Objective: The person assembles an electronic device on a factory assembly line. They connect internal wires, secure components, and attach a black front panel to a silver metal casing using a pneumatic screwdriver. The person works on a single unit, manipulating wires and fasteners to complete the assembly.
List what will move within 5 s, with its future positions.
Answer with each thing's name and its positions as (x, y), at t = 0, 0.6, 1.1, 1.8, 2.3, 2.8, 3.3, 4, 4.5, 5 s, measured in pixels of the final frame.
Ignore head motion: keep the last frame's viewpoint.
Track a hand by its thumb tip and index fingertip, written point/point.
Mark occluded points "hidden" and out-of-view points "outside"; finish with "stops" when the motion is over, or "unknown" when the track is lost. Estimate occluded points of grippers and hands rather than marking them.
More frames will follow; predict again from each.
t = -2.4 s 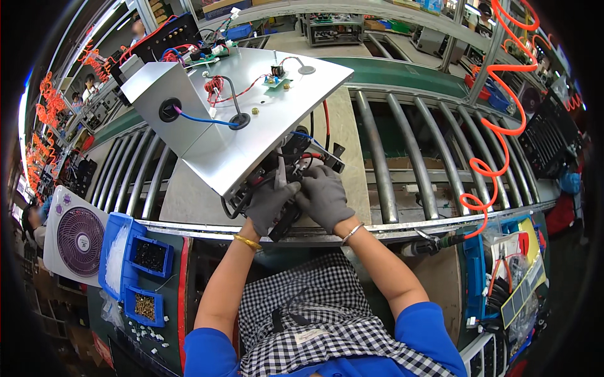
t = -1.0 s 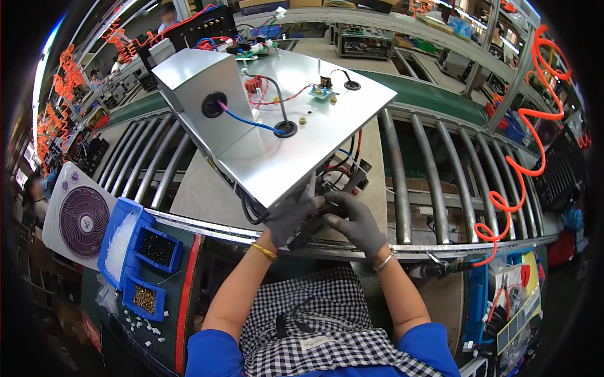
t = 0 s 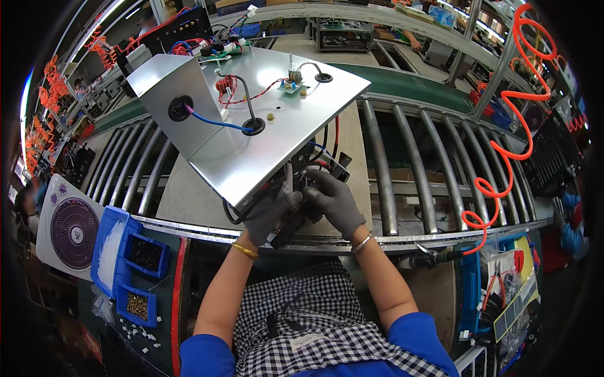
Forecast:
bunch of white zip ties: hidden hidden (273, 233) (295, 234) (299, 233) (300, 233) (301, 233) (240, 233) hidden hidden
left hand: (299, 193)/(298, 197) (299, 196)/(299, 191) (292, 191)/(297, 197) (296, 185)/(300, 186) (294, 184)/(291, 186) (292, 183)/(292, 186) (290, 186)/(293, 188) (253, 223)/(248, 209) (278, 202)/(276, 184) (284, 212)/(281, 197)
right hand: (309, 192)/(307, 174) (307, 189)/(306, 180) (305, 181)/(305, 177) (314, 179)/(314, 178) (318, 191)/(317, 191) (315, 190)/(315, 188) (312, 194)/(311, 192) (320, 184)/(319, 183) (312, 191)/(316, 175) (308, 188)/(311, 175)

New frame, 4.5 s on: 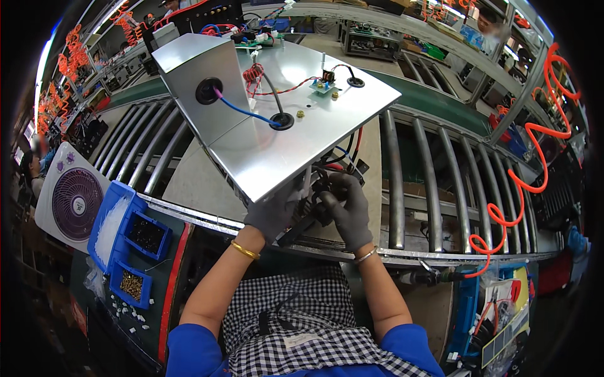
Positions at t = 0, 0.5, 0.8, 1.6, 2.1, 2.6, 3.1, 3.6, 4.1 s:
bunch of white zip ties: hidden hidden hidden hidden (302, 211) (293, 219) (284, 228) (274, 237) (270, 242)
left hand: (291, 201)/(291, 182) (295, 211)/(294, 195) (298, 212)/(296, 194) (298, 208)/(294, 190) (299, 211)/(288, 207) (294, 215)/(297, 219) (300, 207)/(295, 217) (305, 204)/(304, 219) (298, 212)/(304, 215)
right hand: (327, 194)/(333, 179) (324, 191)/(328, 179) (299, 213)/(302, 199) (359, 227)/(362, 231) (323, 216)/(326, 212) (321, 224)/(320, 214) (317, 230)/(319, 220) (310, 222)/(317, 216) (316, 228)/(322, 222)

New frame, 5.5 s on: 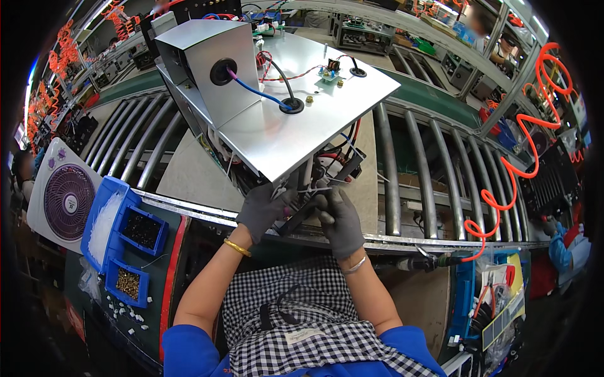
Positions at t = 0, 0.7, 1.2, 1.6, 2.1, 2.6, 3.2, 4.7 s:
bunch of white zip ties: (277, 192) (287, 194) (285, 219) (267, 241) (282, 242) (271, 245) (275, 224) (249, 197)
left hand: (294, 192)/(289, 196) (297, 198)/(295, 188) (282, 223)/(280, 205) (266, 207)/(276, 210) (273, 194)/(283, 197) (274, 206)/(286, 212) (279, 208)/(286, 215) (263, 197)/(263, 188)
right hand: (337, 188)/(323, 186) (307, 195)/(300, 195) (301, 215)/(298, 204) (295, 186)/(295, 175) (278, 180)/(277, 172) (285, 179)/(282, 169) (293, 172)/(293, 162) (269, 192)/(269, 187)

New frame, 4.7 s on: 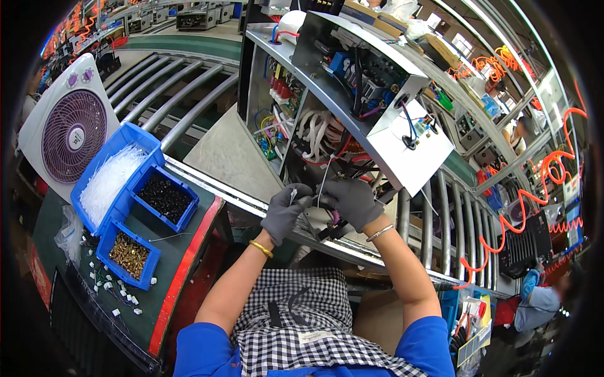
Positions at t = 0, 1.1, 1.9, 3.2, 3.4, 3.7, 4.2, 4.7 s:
orange-handled cutting pliers: (466, 319) (466, 319) (466, 319) (466, 319) (466, 319) (463, 315) (500, 315) (392, 270)
bunch of white zip ties: (293, 197) (293, 201) (287, 201) (256, 226) (267, 226) (261, 225) (282, 236) (351, 278)
left hand: (308, 201)/(310, 192) (306, 205)/(305, 184) (299, 205)/(300, 194) (271, 222)/(274, 216) (281, 223)/(284, 219) (275, 222)/(280, 221) (300, 233)/(306, 232) (364, 282)/(366, 268)
right hand: (323, 198)/(323, 193) (317, 206)/(322, 201) (309, 207)/(307, 200) (432, 279)/(437, 273) (464, 305)/(468, 306) (459, 321)/(460, 321) (498, 318)/(503, 314) (387, 279)/(385, 256)

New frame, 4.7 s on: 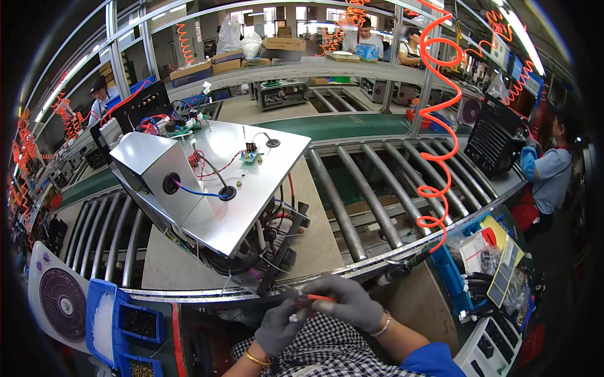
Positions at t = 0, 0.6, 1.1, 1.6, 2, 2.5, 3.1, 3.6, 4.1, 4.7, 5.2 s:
orange-handled cutting pliers: (313, 298) (331, 292) (333, 267) (317, 236) (305, 229) (303, 232) (309, 253) (308, 260) (308, 262) (286, 263) (292, 265)
bunch of white zip ties: (293, 318) (305, 303) (283, 289) (293, 295) (306, 252) (307, 242) (307, 281) (308, 246) (307, 247) (262, 289) (287, 273)
left hand: (308, 315)/(306, 301) (315, 300)/(317, 291) (298, 279)/(293, 267) (303, 275)/(298, 262) (306, 239)/(300, 213) (298, 233)/(308, 213) (302, 277)/(311, 257) (294, 248)/(291, 236) (299, 247)/(297, 240) (262, 283)/(261, 268) (280, 276)/(282, 256)
right hand: (315, 307)/(306, 286) (325, 306)/(322, 276) (328, 287)/(332, 261) (322, 255)/(328, 226) (304, 241)/(309, 208) (291, 244)/(295, 217) (312, 262)/(310, 237) (302, 265)/(302, 240) (301, 268)/(300, 253) (296, 269)/(288, 247) (294, 269)/(284, 249)

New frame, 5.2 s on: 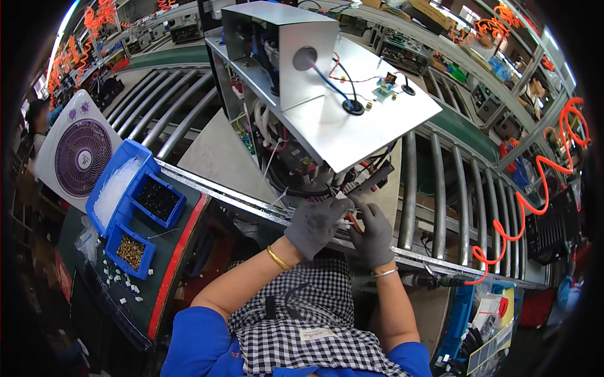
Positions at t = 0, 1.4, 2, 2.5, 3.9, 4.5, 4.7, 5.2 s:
orange-handled cutting pliers: (352, 218) (301, 198) (314, 177) (311, 173) (237, 93) (219, 105) (210, 112) outside
bunch of white zip ties: (343, 222) (261, 195) (282, 193) (271, 176) (239, 120) (230, 128) (210, 138) (166, 120)
left hand: (335, 221)/(349, 204) (268, 188)/(275, 184) (282, 179)/(294, 157) (275, 165)/(278, 152) (244, 114)/(251, 115) (235, 117)/(242, 118) (212, 125)/(221, 122) (171, 106)/(181, 100)
right hand: (349, 222)/(353, 198) (315, 208)/(308, 186) (317, 181)/(325, 156) (309, 182)/(313, 151) (258, 98)/(257, 86) (255, 130)/(253, 122) (210, 169)/(212, 163) outside

